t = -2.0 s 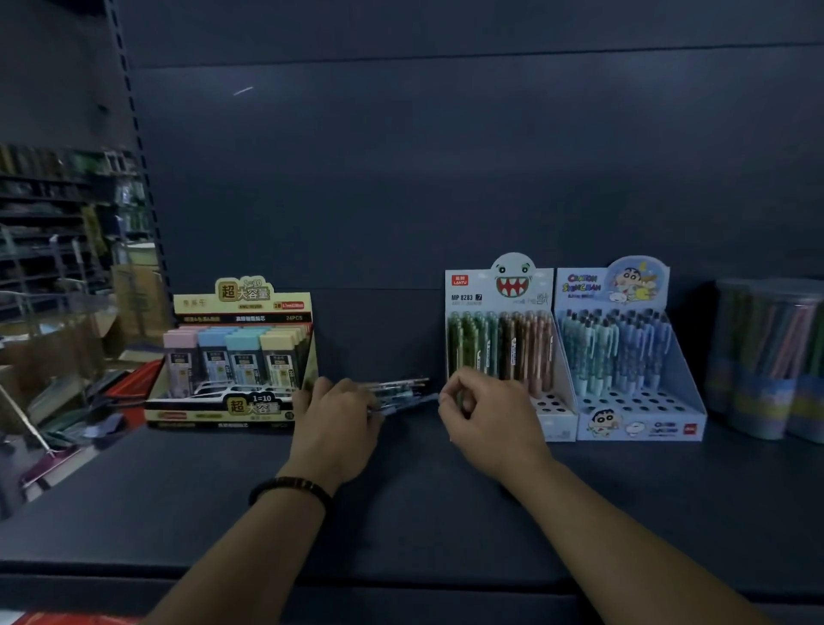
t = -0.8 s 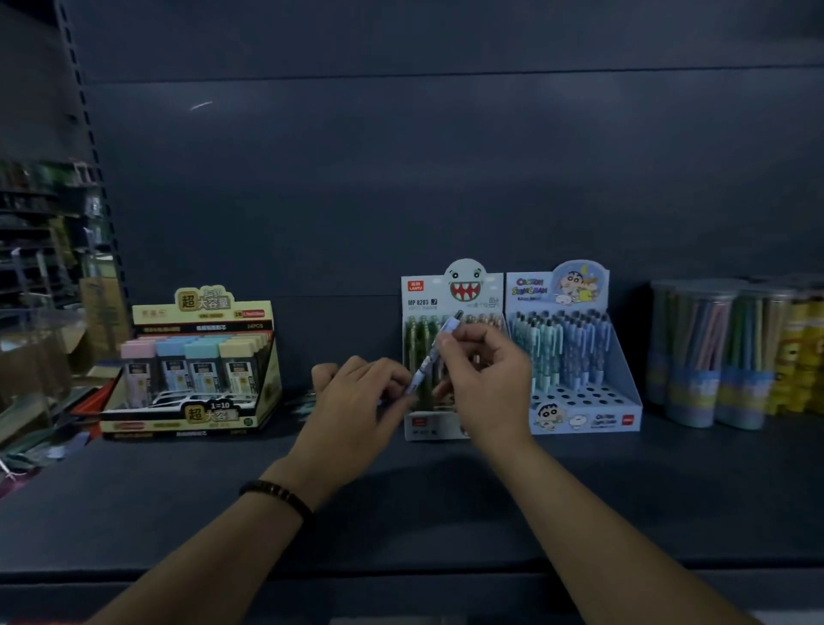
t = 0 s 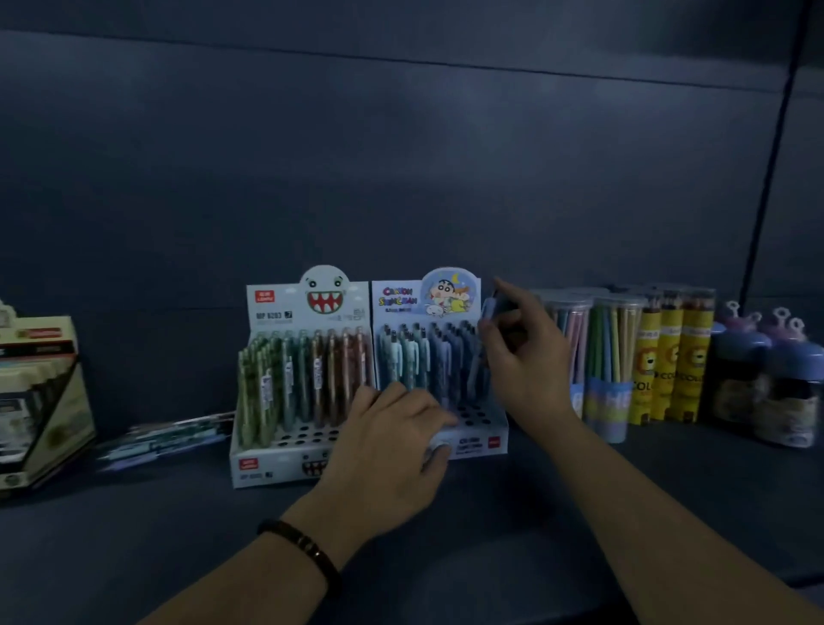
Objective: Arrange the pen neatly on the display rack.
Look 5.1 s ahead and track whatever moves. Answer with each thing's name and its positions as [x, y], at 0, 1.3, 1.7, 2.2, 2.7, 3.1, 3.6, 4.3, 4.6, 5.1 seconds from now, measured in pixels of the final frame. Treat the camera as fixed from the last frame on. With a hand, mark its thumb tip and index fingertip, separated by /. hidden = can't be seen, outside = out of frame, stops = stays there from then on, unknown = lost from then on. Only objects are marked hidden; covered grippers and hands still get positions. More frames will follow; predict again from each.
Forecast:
blue patterned pen: [480, 348] [476, 373] hidden hidden hidden hidden hidden hidden hidden hidden
translucent green pen: hidden hidden hidden hidden [158, 445] [170, 423] [233, 397] [287, 335] [312, 352] [296, 376]
left hand: [450, 444]/[455, 421] [432, 448]/[448, 428] [307, 398]/[313, 389] [157, 449]/[169, 405] [161, 442]/[168, 432] [188, 425]/[187, 382] [211, 445]/[214, 422] [226, 452]/[229, 414] [238, 452]/[257, 442] [240, 461]/[256, 450]
right hand: [489, 319]/[497, 282] [487, 358]/[469, 315] [371, 362]/[357, 360] [237, 414]/[229, 423] [240, 433]/[223, 444] [220, 407]/[217, 398] [255, 370]/[260, 367] [306, 291]/[314, 289] [326, 305]/[331, 302] [293, 331]/[296, 312]

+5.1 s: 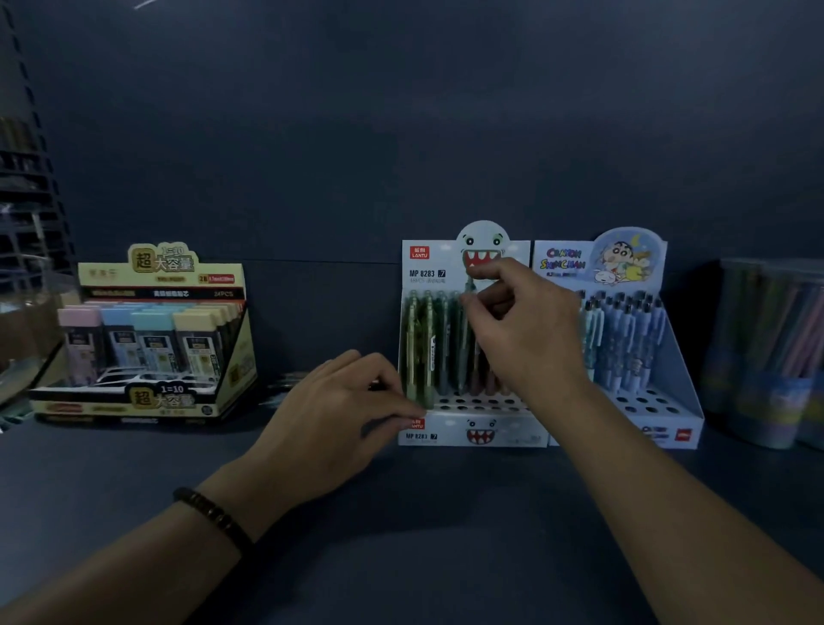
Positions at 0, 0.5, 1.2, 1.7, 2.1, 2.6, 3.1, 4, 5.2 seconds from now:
translucent pink pen: hidden hidden [342, 377] [333, 382] [337, 337] [393, 373] [463, 318] [527, 331] [526, 345]
left hand: [412, 419]/[426, 410] [411, 421]/[425, 411] [315, 402]/[328, 386] [331, 384]/[342, 370] [340, 345]/[350, 330] [382, 369]/[395, 360] [404, 392]/[416, 369] [410, 431]/[441, 408] [411, 435]/[442, 412]
right hand: [466, 289]/[468, 269] [479, 305]/[460, 293] [441, 338]/[426, 341] [439, 337]/[427, 331] [423, 344]/[422, 329] [398, 333]/[398, 291] [486, 269]/[488, 253] [530, 278]/[528, 269] [532, 294]/[526, 297]

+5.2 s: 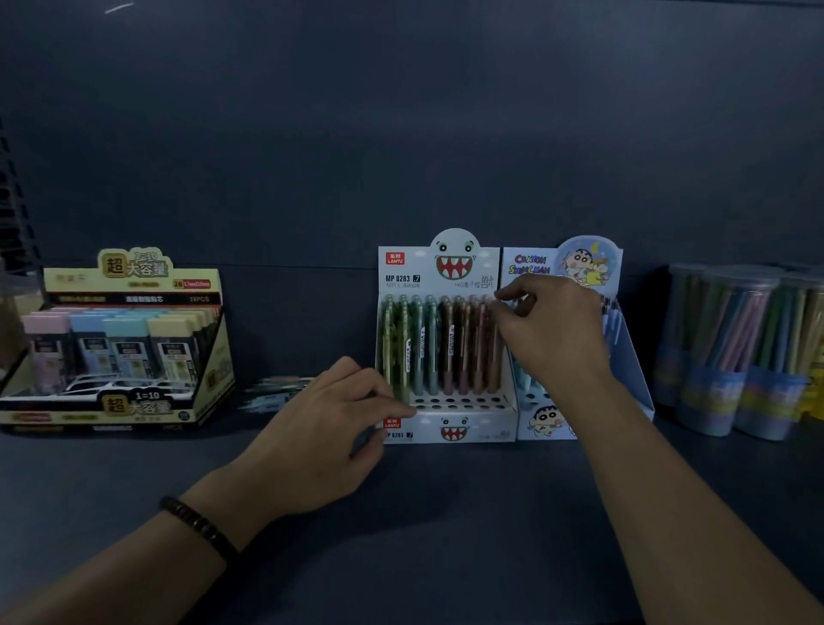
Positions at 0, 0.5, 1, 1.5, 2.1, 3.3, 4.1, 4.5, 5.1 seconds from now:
blue patterned pen: hidden hidden [314, 400] [322, 373] [359, 517] [367, 425] [628, 313] [655, 326] [627, 344]
left hand: [387, 433]/[416, 410] [341, 391]/[359, 379] [294, 407]/[311, 389] [305, 384]/[312, 378] [361, 405]/[359, 407] [349, 436]/[344, 438] [610, 368]/[609, 365] [608, 421]/[610, 400] [608, 422]/[607, 403]
right hand: [500, 298]/[494, 300] [464, 295]/[462, 300] [383, 359]/[388, 374] [392, 349]/[390, 360] [362, 377]/[375, 387] [385, 410]/[397, 407] [647, 264]/[650, 250] [668, 288]/[673, 269] [629, 309]/[627, 299]

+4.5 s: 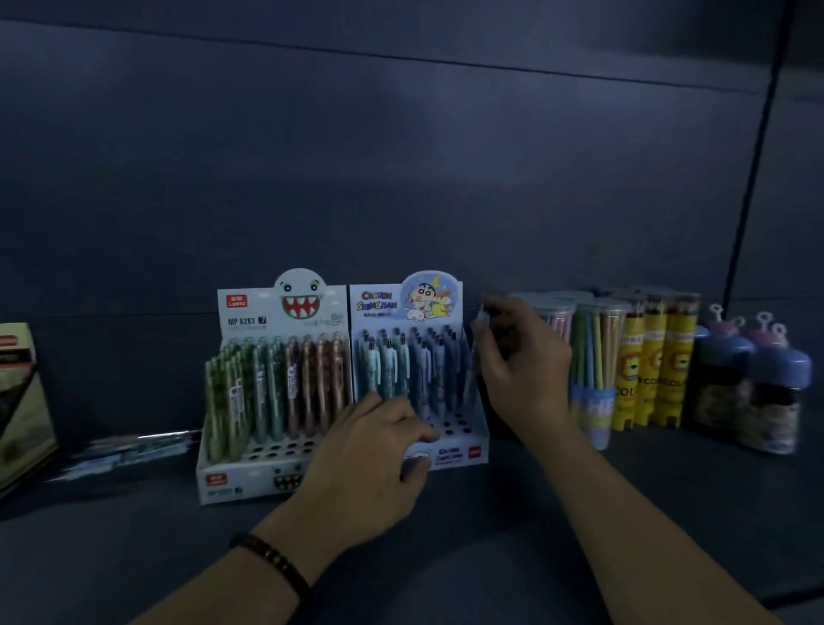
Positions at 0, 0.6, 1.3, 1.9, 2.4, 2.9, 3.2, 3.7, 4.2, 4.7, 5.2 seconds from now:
blue patterned pen: [474, 357] [459, 375] [457, 382] hidden hidden hidden hidden hidden hidden hidden hidden
mint patterned pen: hidden hidden hidden hidden [131, 478] [164, 430] [202, 422] [361, 366] [420, 371] [409, 381] [403, 384]
left hand: [435, 454]/[442, 432] [435, 455]/[441, 435] [381, 397]/[388, 382] [87, 477]/[109, 447] [93, 472]/[117, 463] [135, 447]/[142, 435] [160, 471]/[164, 445] [326, 440]/[327, 407] [371, 482]/[392, 430] [371, 482]/[390, 428] [364, 482]/[387, 430]
right hand: [483, 321]/[487, 303] [458, 341]/[458, 331] [461, 366]/[456, 338] [145, 465]/[147, 468] [179, 470]/[160, 483] [175, 426]/[181, 435] [206, 406]/[208, 408] [372, 329]/[374, 298] [428, 332]/[432, 309] [409, 354]/[408, 328] [420, 369]/[401, 336]

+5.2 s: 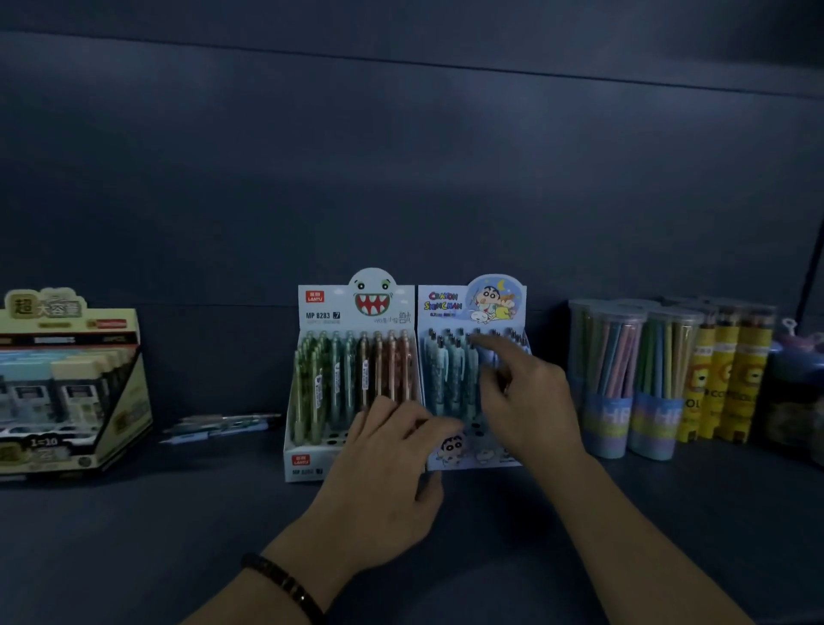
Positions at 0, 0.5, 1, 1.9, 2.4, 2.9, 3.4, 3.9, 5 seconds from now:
blue patterned pen: [221, 432] [221, 432] [221, 432] [235, 459] [253, 431] [323, 401] [512, 364] [510, 374] [518, 382]
left hand: [440, 472]/[462, 424] [268, 420]/[274, 385] [209, 443]/[225, 402] [231, 450]/[238, 448] [248, 437]/[249, 430] [300, 427]/[297, 410] [482, 440]/[479, 408] [472, 468]/[481, 431] [441, 431]/[451, 398]
right hand: [490, 368]/[472, 335] [321, 380]/[319, 392] [300, 422]/[292, 435] [300, 427]/[289, 437] [273, 424]/[283, 432] [345, 386]/[347, 370] [527, 331]/[528, 310] [521, 344]/[521, 316] [519, 358]/[524, 344]

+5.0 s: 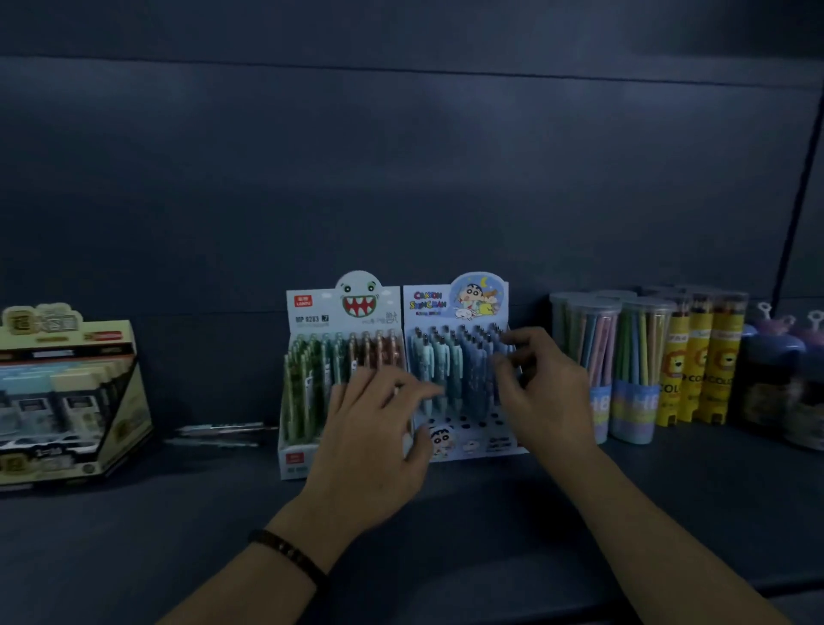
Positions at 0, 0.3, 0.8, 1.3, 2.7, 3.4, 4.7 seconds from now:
translucent green pen: [212, 443] [213, 444] [213, 444] [218, 440] [349, 363] [320, 390] hidden
left hand: [425, 426]/[434, 394] [256, 416]/[270, 402] [191, 448]/[217, 422] [208, 440]/[220, 433] [310, 448]/[312, 445] [288, 454]/[303, 449] [225, 443]/[243, 434]
right hand: [499, 353]/[504, 339] [355, 405]/[356, 413] [251, 433]/[245, 447] [262, 432]/[256, 444] [363, 328]/[368, 302] [325, 364]/[318, 339] [332, 407]/[326, 407]

